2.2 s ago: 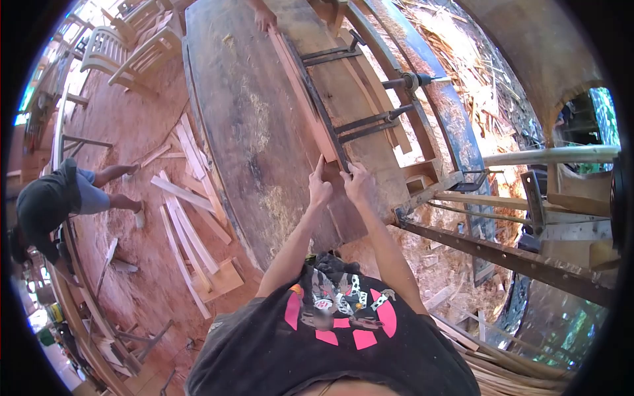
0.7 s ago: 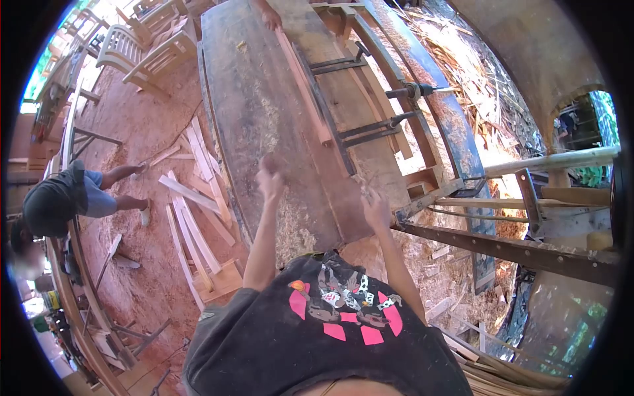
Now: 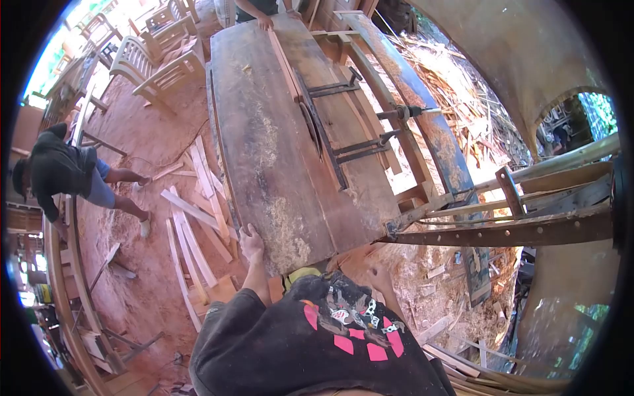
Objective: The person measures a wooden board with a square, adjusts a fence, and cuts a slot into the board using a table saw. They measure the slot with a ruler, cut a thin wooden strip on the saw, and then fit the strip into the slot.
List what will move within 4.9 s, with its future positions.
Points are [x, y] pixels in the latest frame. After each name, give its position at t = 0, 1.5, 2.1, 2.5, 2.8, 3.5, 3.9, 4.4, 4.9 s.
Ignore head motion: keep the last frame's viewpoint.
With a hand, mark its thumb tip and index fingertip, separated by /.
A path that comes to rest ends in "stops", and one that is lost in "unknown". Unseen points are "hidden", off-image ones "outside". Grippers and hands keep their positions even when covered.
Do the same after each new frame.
reddish wooden strip: [290, 76] [231, 162] [216, 252] [248, 255] [287, 234] [341, 229] [345, 225] [345, 213] [345, 213]
reddish wooden strip: hidden [263, 152] [302, 169] [370, 154] [368, 163] stops
left hand: [250, 225]/[241, 228] [273, 207]/[268, 201] [289, 277]/[281, 264] [311, 275]/[304, 260] [337, 275]/[330, 260] [350, 240]/[343, 218] [348, 234]/[342, 212] [344, 223]/[340, 202] [343, 215]/[334, 196]
right hand: [368, 270]/[371, 267] [338, 274]/[341, 271] [316, 243]/[326, 237] [369, 210]/[386, 204] [335, 281]/[339, 269] [369, 302]/[373, 296] [367, 298]/[371, 293] [364, 290]/[369, 283] [363, 280]/[368, 273]

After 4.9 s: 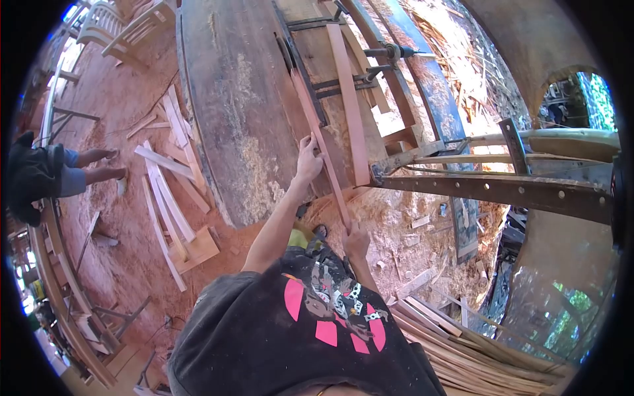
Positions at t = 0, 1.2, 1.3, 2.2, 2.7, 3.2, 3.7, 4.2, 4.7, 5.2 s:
reddish wooden strip: [322, 145] [304, 109] [302, 106] [291, 86] [291, 81] [289, 77] [285, 64] [283, 61] [283, 57] [281, 52]
left hand: [323, 155]/[313, 133] [329, 171]/[318, 142] [327, 169]/[317, 139] [324, 160]/[312, 132] [321, 149]/[309, 122] [324, 158]/[312, 132] [314, 143]/[305, 116] [316, 140]/[306, 117] [311, 136]/[305, 113] [310, 136]/[308, 119]
right hand: [345, 228]/[351, 221] [336, 199]/[341, 195] [336, 196]/[339, 192] [325, 160]/[330, 162] [327, 174]/[335, 177] [325, 157]/[331, 164] [321, 147]/[328, 151] [319, 142]/[324, 146] [318, 132]/[318, 137] [315, 134]/[311, 130]

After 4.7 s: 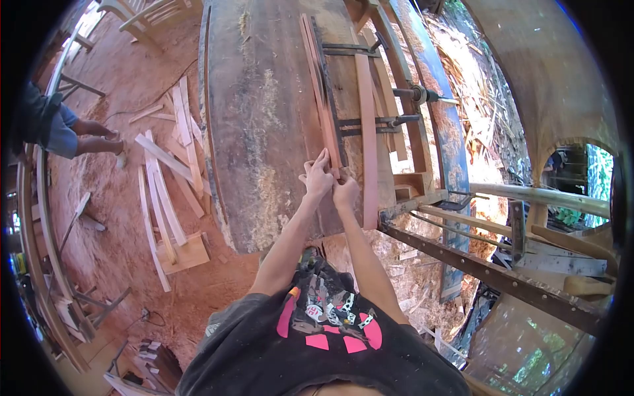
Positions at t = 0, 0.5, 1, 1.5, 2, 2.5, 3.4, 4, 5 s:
reddish wooden strip: [323, 95] [320, 87] [324, 90] [324, 87] [324, 83] [322, 81] [324, 71] stops
left hand: [328, 176]/[327, 150] [327, 175]/[328, 156] [322, 181]/[330, 157] [323, 180]/[328, 153] [321, 172]/[326, 146] [322, 165]/[326, 139] [222, 236]/[211, 226] [214, 252]/[203, 246] [225, 175]/[218, 164]
right hand: [337, 173]/[335, 177] [332, 173]/[329, 168] [336, 210]/[341, 197] [333, 237]/[340, 213] [329, 239]/[340, 211] [328, 240]/[340, 211] [328, 264]/[332, 254] [328, 268]/[330, 263] [331, 276]/[333, 272]

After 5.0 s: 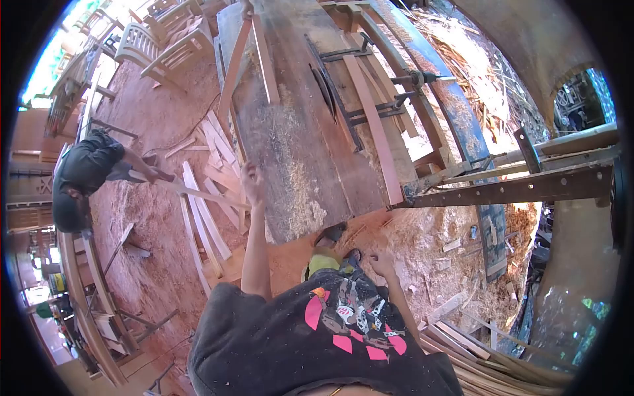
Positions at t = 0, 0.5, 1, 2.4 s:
reddish wooden strip: [265, 59] [271, 94] [277, 171] [319, 258]
reddish wooden strip: [374, 125] [374, 125] [373, 129] [309, 240]
left hand: [257, 169]/[249, 162] [290, 143]/[270, 136] [295, 208]/[305, 209] [329, 282]/[327, 281]
right hand: [368, 259]/[371, 256] [384, 225]/[393, 216] [377, 192]/[394, 186] [436, 234]/[436, 233]

